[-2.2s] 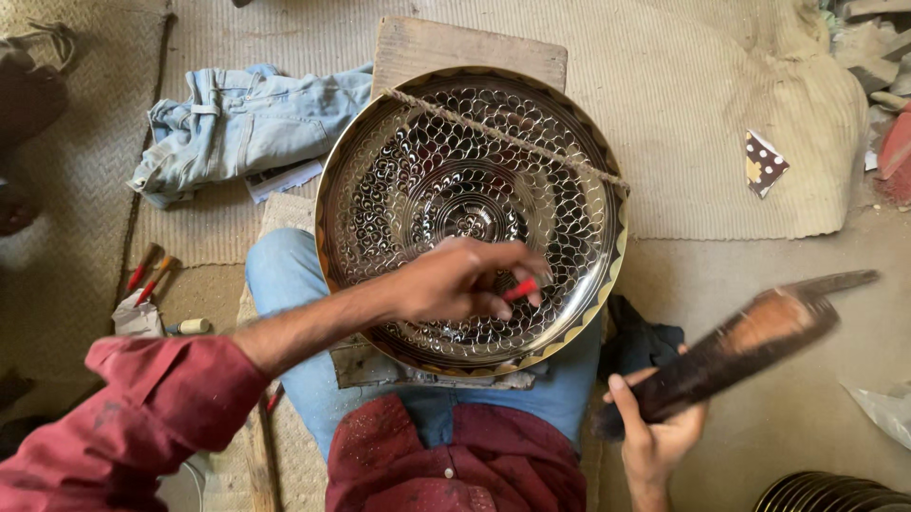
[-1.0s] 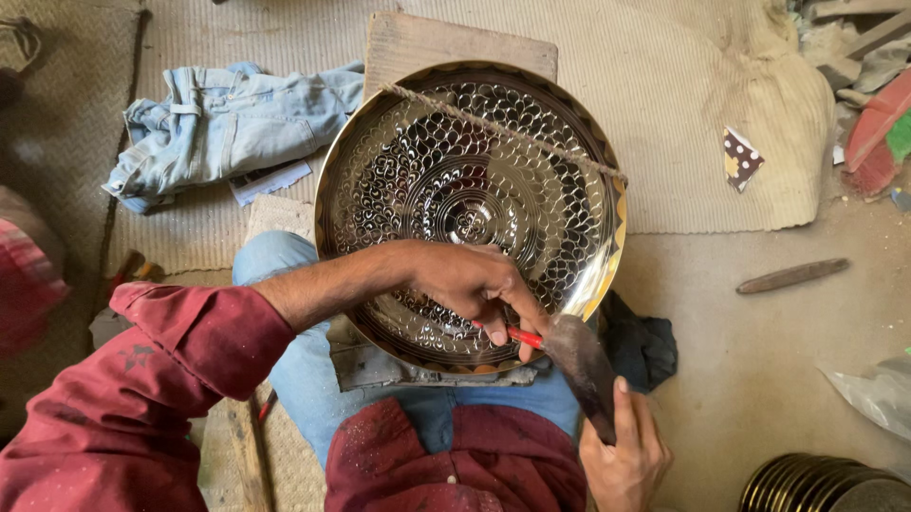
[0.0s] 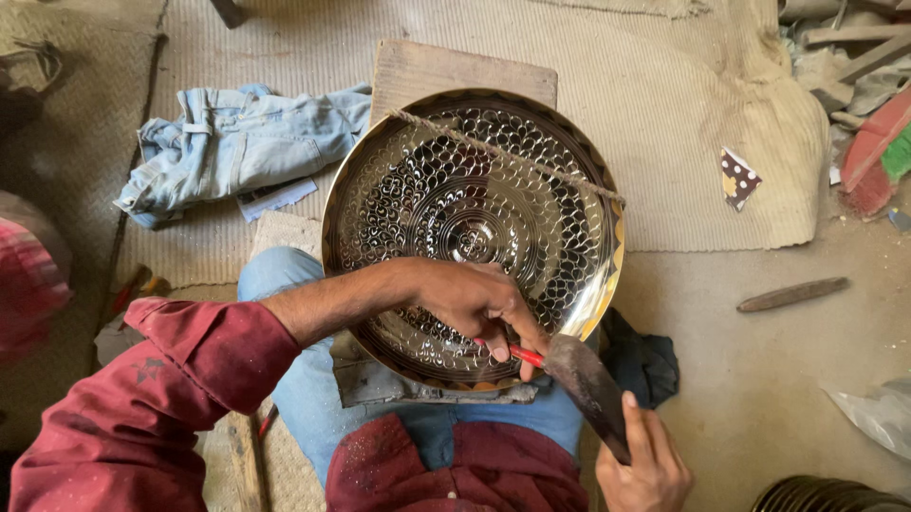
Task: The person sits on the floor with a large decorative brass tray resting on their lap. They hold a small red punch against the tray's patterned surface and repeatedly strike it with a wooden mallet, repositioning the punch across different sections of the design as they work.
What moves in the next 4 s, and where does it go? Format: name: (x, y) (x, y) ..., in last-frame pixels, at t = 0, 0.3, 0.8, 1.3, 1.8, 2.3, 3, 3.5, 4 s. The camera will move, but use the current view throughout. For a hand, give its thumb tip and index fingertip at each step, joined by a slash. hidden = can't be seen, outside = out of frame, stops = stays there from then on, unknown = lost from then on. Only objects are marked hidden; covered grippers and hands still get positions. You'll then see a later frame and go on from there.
small red punch: (527, 356) (536, 347) (521, 351) (504, 374) (512, 367) (514, 365) (515, 366) (516, 365) (515, 341)
dark wooden mallet: (591, 394) (650, 402) (643, 427) (734, 495) (642, 420) (632, 391) (616, 385) stops
left hand: (505, 358)/(560, 363) (506, 353)/(563, 347) (499, 370)/(547, 346) (480, 385)/(536, 375) (488, 383)/(542, 367) (485, 373)/(542, 360) (493, 377)/(544, 363) (488, 371)/(544, 362) (493, 350)/(547, 333)
right hand: (611, 428)/(642, 401) (608, 428)/(666, 400) (567, 419)/(601, 413) (611, 458)/(619, 460) (586, 452)/(653, 417) (592, 441)/(630, 398) (598, 433)/(635, 387) (596, 432)/(630, 389) (579, 423)/(617, 383)

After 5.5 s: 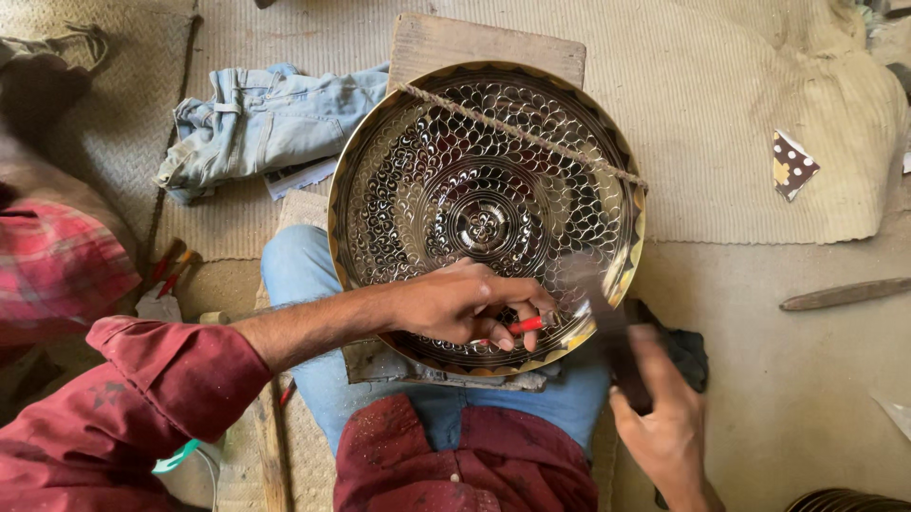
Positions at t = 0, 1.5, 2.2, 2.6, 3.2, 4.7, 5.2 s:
small red punch: (528, 326) (526, 327) (525, 304) (524, 307) (526, 308) (524, 297) (527, 296)
dark wooden mallet: (605, 330) (586, 330) (670, 313) (588, 307) (594, 312) (622, 292) (626, 290)
left hand: (502, 338)/(554, 311) (501, 333)/(553, 313) (516, 333)/(542, 288) (517, 330)/(543, 290) (518, 327)/(548, 291) (516, 322)/(542, 275) (521, 318)/(548, 269)
right hand: (610, 392)/(663, 327) (609, 383)/(641, 330) (605, 367)/(647, 318) (617, 367)/(634, 306) (623, 367)/(654, 299) (619, 355)/(660, 289) (626, 356)/(655, 279)

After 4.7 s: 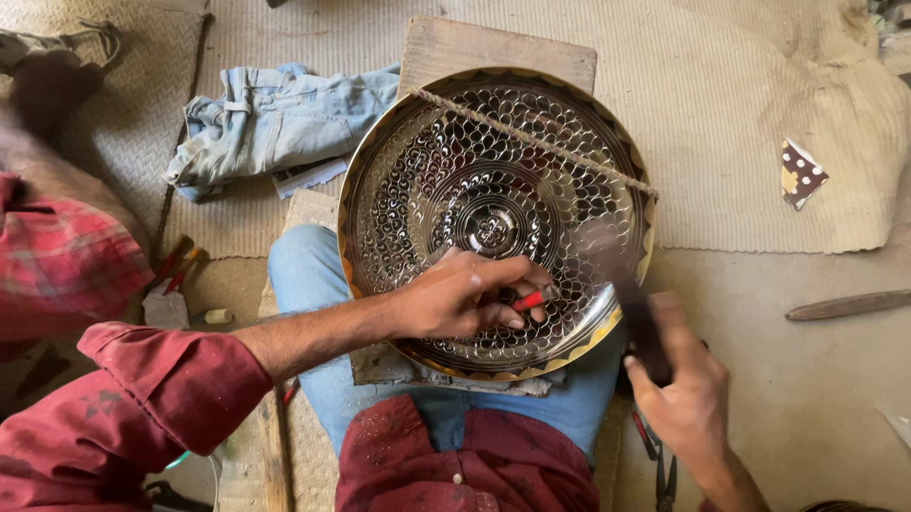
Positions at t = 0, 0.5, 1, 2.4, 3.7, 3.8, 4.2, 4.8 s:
small red punch: (530, 302) (533, 301) (535, 302) (523, 286) (532, 283) (529, 285) (542, 302) (540, 346)
dark wooden mallet: (628, 299) (631, 297) (662, 297) (615, 283) (653, 282) (602, 297) (689, 370) (792, 469)
left hand: (521, 326)/(548, 280) (526, 322)/(554, 274) (525, 323)/(550, 287) (517, 303)/(540, 268) (522, 304)/(540, 268) (519, 298)/(544, 266) (533, 328)/(561, 283) (522, 367)/(576, 335)
right hand: (623, 361)/(666, 296) (630, 362)/(661, 286) (629, 366)/(666, 296) (627, 346)/(659, 269) (642, 346)/(674, 273) (642, 349)/(669, 276) (601, 376)/(646, 352) (675, 438)/(710, 443)

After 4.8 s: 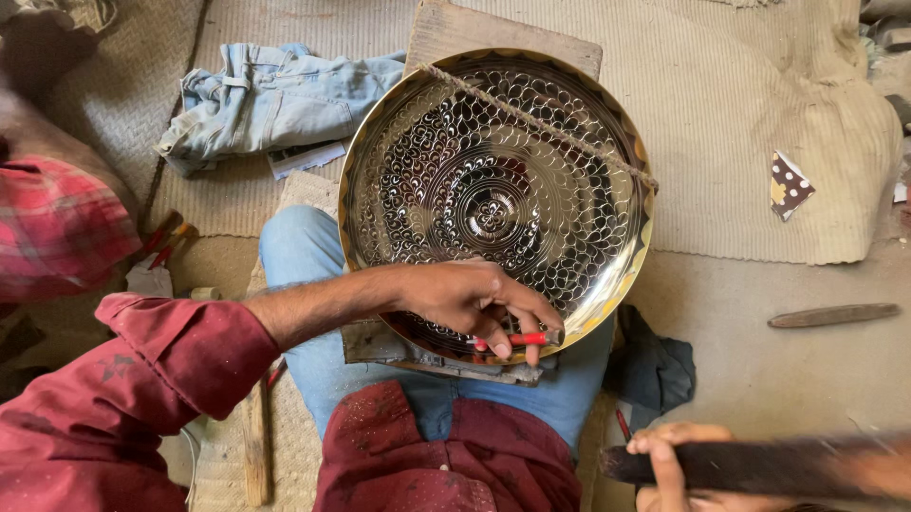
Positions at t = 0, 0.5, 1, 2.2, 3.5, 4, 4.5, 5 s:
small red punch: (531, 338) (529, 339) (529, 341) (534, 328) (534, 331) (533, 332) (532, 317) (526, 300)
dark wooden mallet: (769, 468) (605, 369) (663, 371) (757, 395) (667, 340) (615, 348) (602, 343) (645, 362)
left hand: (512, 359)/(567, 329) (507, 354)/(562, 329) (507, 356)/(563, 334) (508, 337)/(566, 316) (510, 346)/(563, 320) (502, 339)/(565, 318) (515, 328)/(560, 305) (517, 325)/(549, 284)
right hand: (657, 435)/(691, 442) (605, 424)/(643, 371) (611, 417)/(660, 357) (631, 404)/(710, 376) (612, 396)/(659, 333) (626, 397)/(652, 340) (618, 398)/(643, 344) (574, 390)/(609, 369)

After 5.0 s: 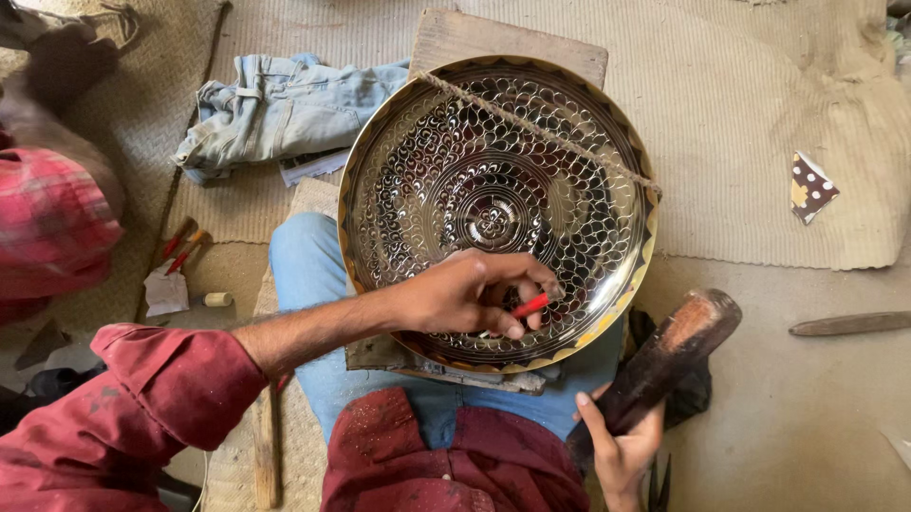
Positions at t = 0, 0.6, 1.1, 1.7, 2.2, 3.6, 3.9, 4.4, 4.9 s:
small red punch: (532, 306) (532, 321) (536, 323) (536, 324) (536, 322) (536, 308) stops
dark wooden mallet: (658, 370) (604, 346) (640, 336) (614, 336) (687, 334) (605, 320) (693, 313) (633, 326) (791, 336)
left hand: (523, 332)/(556, 290) (515, 342)/(563, 305) (516, 338)/(563, 305) (509, 335)/(568, 309) (509, 330)/(570, 309) (522, 327)/(560, 290) (525, 330)/(564, 292) (530, 328)/(565, 289) (529, 324)/(566, 284)
right hand: (585, 398)/(621, 377) (623, 394)/(669, 349) (621, 388)/(665, 332) (630, 388)/(651, 335) (633, 389)/(676, 320) (640, 374)/(677, 303) (643, 377)/(688, 297) (662, 376)/(687, 308) (661, 366)/(766, 316)

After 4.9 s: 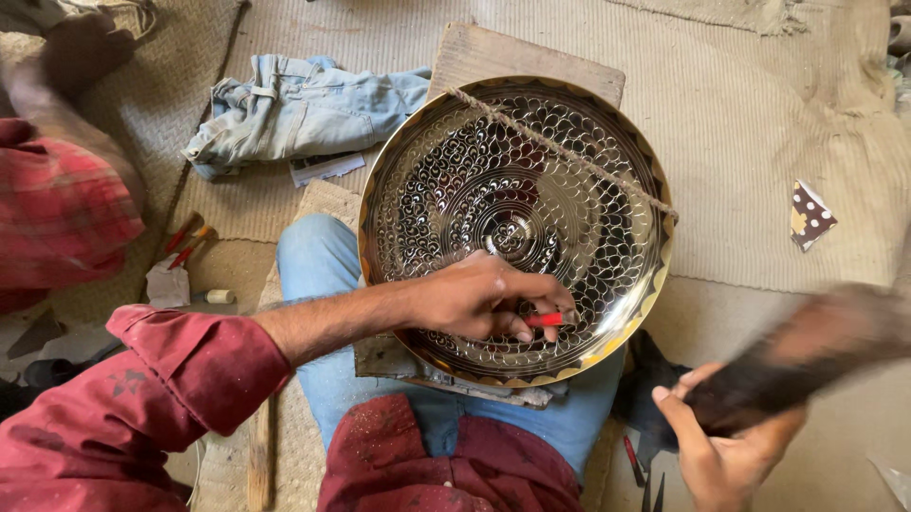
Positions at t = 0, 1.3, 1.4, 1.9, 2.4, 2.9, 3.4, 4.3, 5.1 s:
dark wooden mallet: (790, 363) (698, 339) (629, 342) (725, 348) (680, 380) (661, 358) (697, 368) (632, 352) (695, 366)
left hand: (532, 338)/(571, 300) (534, 339)/(578, 310) (532, 337)/(576, 308) (538, 332)/(578, 298) (530, 324)/(581, 312) (523, 322)/(584, 315) (530, 326)/(585, 316) (547, 329)/(585, 300) (544, 331)/(593, 311)
right hand: (661, 386)/(767, 342) (648, 394)/(696, 324) (658, 395)/(691, 332) (650, 389)/(699, 345) (640, 392)/(720, 371) (639, 401)/(687, 353) (644, 406)/(692, 352) (645, 400)/(681, 371) (621, 393)/(681, 351)

